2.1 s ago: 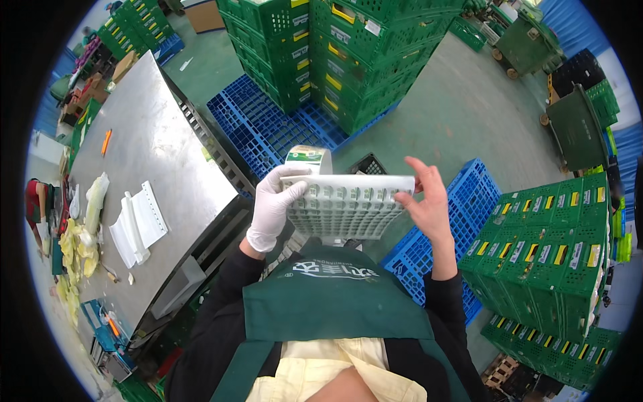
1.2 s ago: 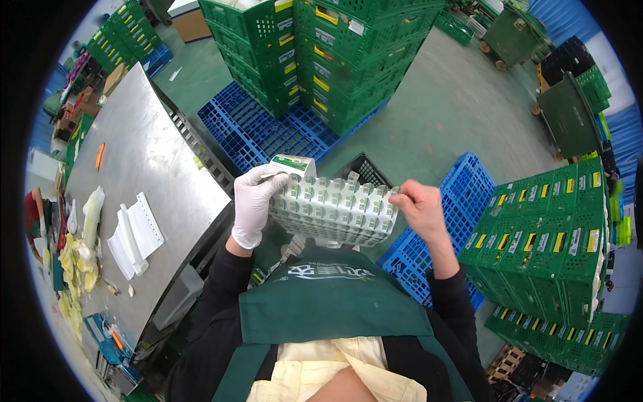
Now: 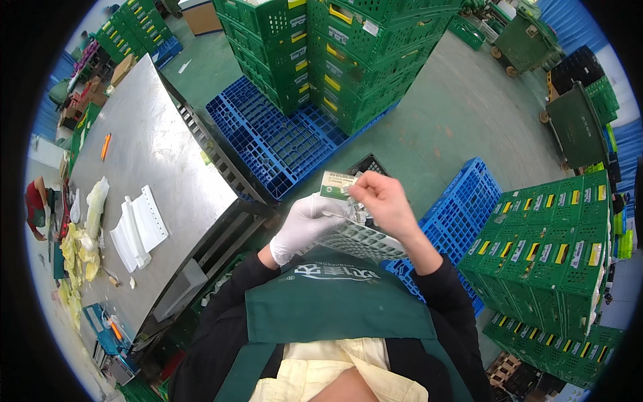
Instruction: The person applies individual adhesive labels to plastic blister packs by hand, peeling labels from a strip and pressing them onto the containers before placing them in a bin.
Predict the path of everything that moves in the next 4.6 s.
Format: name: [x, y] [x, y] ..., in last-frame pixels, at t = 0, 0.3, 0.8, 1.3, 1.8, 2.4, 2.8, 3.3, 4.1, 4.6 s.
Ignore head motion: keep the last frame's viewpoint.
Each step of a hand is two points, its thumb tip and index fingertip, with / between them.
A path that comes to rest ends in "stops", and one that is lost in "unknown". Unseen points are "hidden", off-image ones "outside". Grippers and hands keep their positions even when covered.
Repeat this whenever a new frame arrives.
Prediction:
sheet of small green stickers: [357, 241] [367, 242] [363, 242] [362, 241] [364, 244] [349, 236] [349, 244] [372, 241] [365, 254] [363, 247]
strip of green and beige product labels: [338, 188] [346, 182] [342, 189] [340, 190] [342, 193] [336, 186] [340, 192] [354, 174] [351, 185] [344, 187]
left hand: [341, 221]/[344, 215] [348, 224]/[348, 219] [345, 225]/[344, 221] [345, 228]/[344, 223] [342, 229]/[343, 226] [338, 207]/[337, 206] [337, 200]/[342, 201] [342, 225]/[345, 221] [338, 240]/[338, 236] [343, 236]/[343, 232]
right hand: [349, 189]/[360, 198] [350, 194]/[344, 183] [361, 184]/[366, 182] [355, 192]/[371, 174] [366, 189]/[369, 178] [349, 215]/[355, 209] [353, 224]/[353, 221] [370, 159]/[362, 162] [377, 167]/[377, 174] [356, 182]/[354, 188]

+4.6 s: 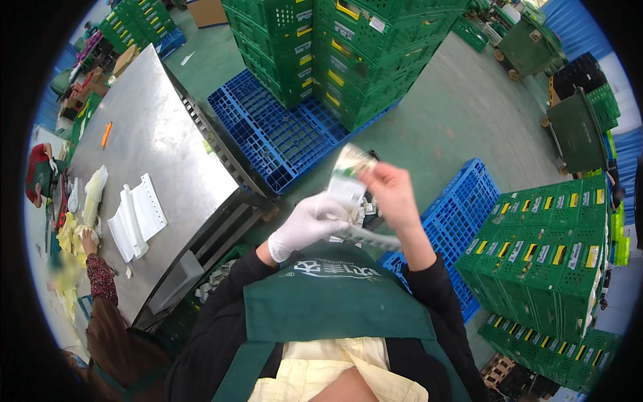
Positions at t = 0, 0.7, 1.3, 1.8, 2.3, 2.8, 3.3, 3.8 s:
sheet of small green stickers: [367, 237] [370, 247] [354, 236] [334, 227] [357, 238] [363, 240] [356, 238] [342, 200]
strip of green and beige product labels: [350, 177] [357, 181] [335, 189] [329, 183] [333, 195] [335, 192] [338, 199] [297, 163]
left hand: [347, 226]/[347, 221] [347, 232]/[346, 229] [338, 217]/[339, 209] [333, 212]/[338, 202] [337, 226]/[343, 217] [337, 230]/[344, 220] [337, 228]/[340, 223] [302, 183]/[299, 167]
right hand: [362, 172]/[359, 178] [371, 165]/[363, 165] [352, 203]/[368, 186] [355, 206]/[362, 205] [356, 192]/[360, 195] [384, 164]/[380, 175] [351, 201]/[359, 184] [389, 196]/[398, 168]

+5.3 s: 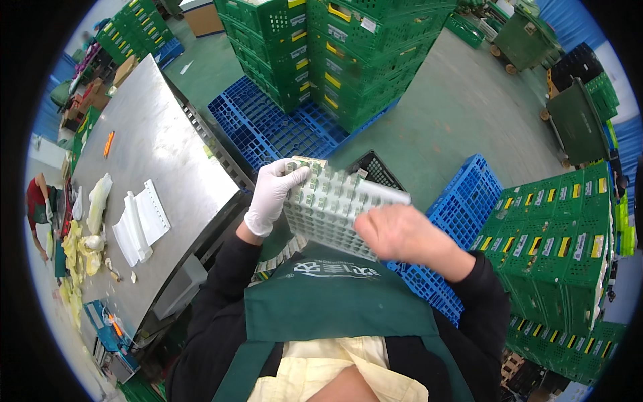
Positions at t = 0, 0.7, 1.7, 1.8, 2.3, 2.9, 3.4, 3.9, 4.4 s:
sheet of small green stickers: [337, 209] [358, 237] [364, 241] [367, 244] [358, 238] [353, 234] [342, 238] [361, 244] [364, 238]
strip of green and beige product labels: [309, 163] [340, 188] [345, 179] [355, 180] [336, 185] [319, 189] [329, 185] [348, 179] [347, 174]
left hand: [308, 171]/[310, 168] [336, 222]/[342, 214] [339, 227]/[343, 220] [336, 232]/[340, 227] [339, 223]/[343, 214] [322, 215]/[326, 206] [330, 200]/[332, 197] [335, 225]/[339, 219] [338, 223]/[341, 219]
right hand: [373, 228]/[374, 227] [349, 190]/[358, 196] [357, 178]/[351, 181] [382, 156]/[382, 159] [342, 195]/[342, 191] [364, 180]/[382, 171] [351, 222]/[348, 217] [379, 156]/[381, 165] [357, 173]/[353, 173]

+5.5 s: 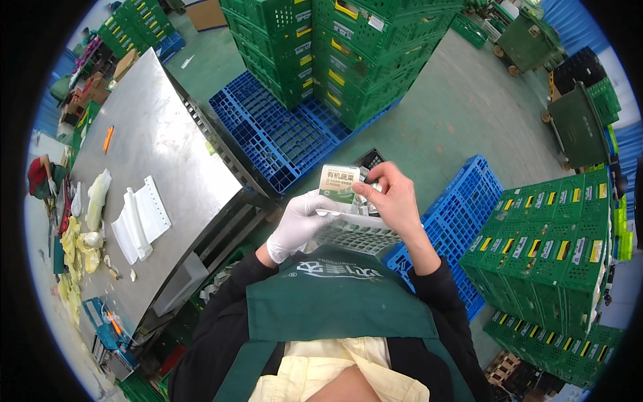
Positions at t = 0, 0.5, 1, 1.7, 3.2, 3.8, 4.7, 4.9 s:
sheet of small green stickers: [359, 233] [358, 234] [345, 234] [356, 235] [347, 206] [351, 207] [339, 209] [349, 214]
strip of green and beige product labels: [339, 183] [340, 186] [339, 180] [337, 192] [300, 164] [305, 171] [315, 162] [332, 167]
left hand: [337, 219]/[341, 213] [338, 219]/[346, 211] [343, 213]/[347, 201] [341, 224]/[344, 218] [305, 188]/[304, 176] [303, 188]/[303, 181] [312, 177]/[315, 172] [329, 194]/[333, 184]
right hand: [357, 187]/[366, 176] [348, 190]/[364, 182] [344, 204]/[346, 197] [355, 190]/[360, 195] [402, 189]/[413, 161] [402, 194]/[407, 195] [378, 233]/[381, 230] [371, 190]/[378, 187]

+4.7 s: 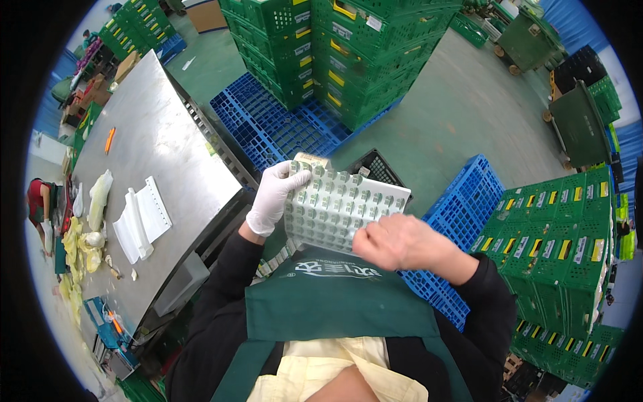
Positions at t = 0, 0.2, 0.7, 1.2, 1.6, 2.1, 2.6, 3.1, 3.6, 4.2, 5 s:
sheet of small green stickers: [337, 208] [346, 213] [360, 231] [366, 243] [361, 233] [357, 234] [364, 238] [347, 225] [341, 226] [356, 232] [358, 236]
strip of green and beige product labels: [311, 161] [328, 166] [339, 185] [348, 184] [342, 181] [340, 184] [353, 177] [332, 173] [334, 167] [341, 182] [343, 182]
left hand: [309, 176]/[312, 171] [325, 193]/[330, 182] [338, 217]/[344, 208] [338, 227]/[342, 221] [344, 218]/[347, 213] [341, 219]/[345, 213] [343, 220]/[348, 214] [332, 195]/[336, 185] [335, 193]/[341, 188] [341, 214]/[344, 210] [338, 216]/[344, 211]
right hand: [374, 231]/[377, 228] [367, 188]/[375, 185] [352, 184]/[362, 192] [381, 162]/[381, 167] [351, 187]/[356, 182] [351, 189]/[365, 171] [387, 160]/[387, 158] [360, 203]/[378, 182] [357, 200]/[372, 203] [352, 192]/[364, 199] [359, 188]/[369, 188]

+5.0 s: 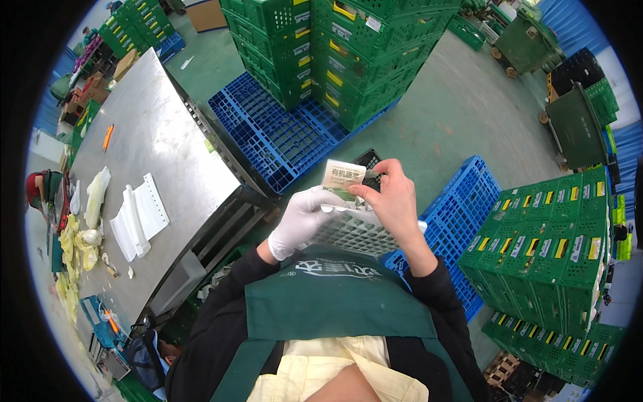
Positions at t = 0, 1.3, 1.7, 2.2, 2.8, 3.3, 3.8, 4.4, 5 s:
sheet of small green stickers: [357, 231] [362, 238] [367, 241] [351, 234] [366, 227] [356, 220] [368, 233] [363, 232] [356, 227]
strip of green and beige product labels: [343, 178] [347, 182] [353, 177] [338, 177] [355, 158] [336, 171] [352, 163] [346, 175] [337, 179]
left hand: [338, 212]/[343, 207] [342, 221]/[348, 215] [344, 223]/[348, 220] [342, 205]/[342, 200] [342, 213]/[345, 207] [340, 203]/[343, 196] [341, 218]/[343, 213] [340, 220]/[341, 216] [336, 219]/[337, 211]
right hand: [358, 185]/[368, 184] [369, 175]/[382, 165] [392, 159]/[394, 165] [345, 203]/[353, 184] [368, 150]/[362, 148] [349, 177]/[354, 178] [372, 149]/[370, 163] [358, 162]/[356, 168] [339, 173]/[363, 157]

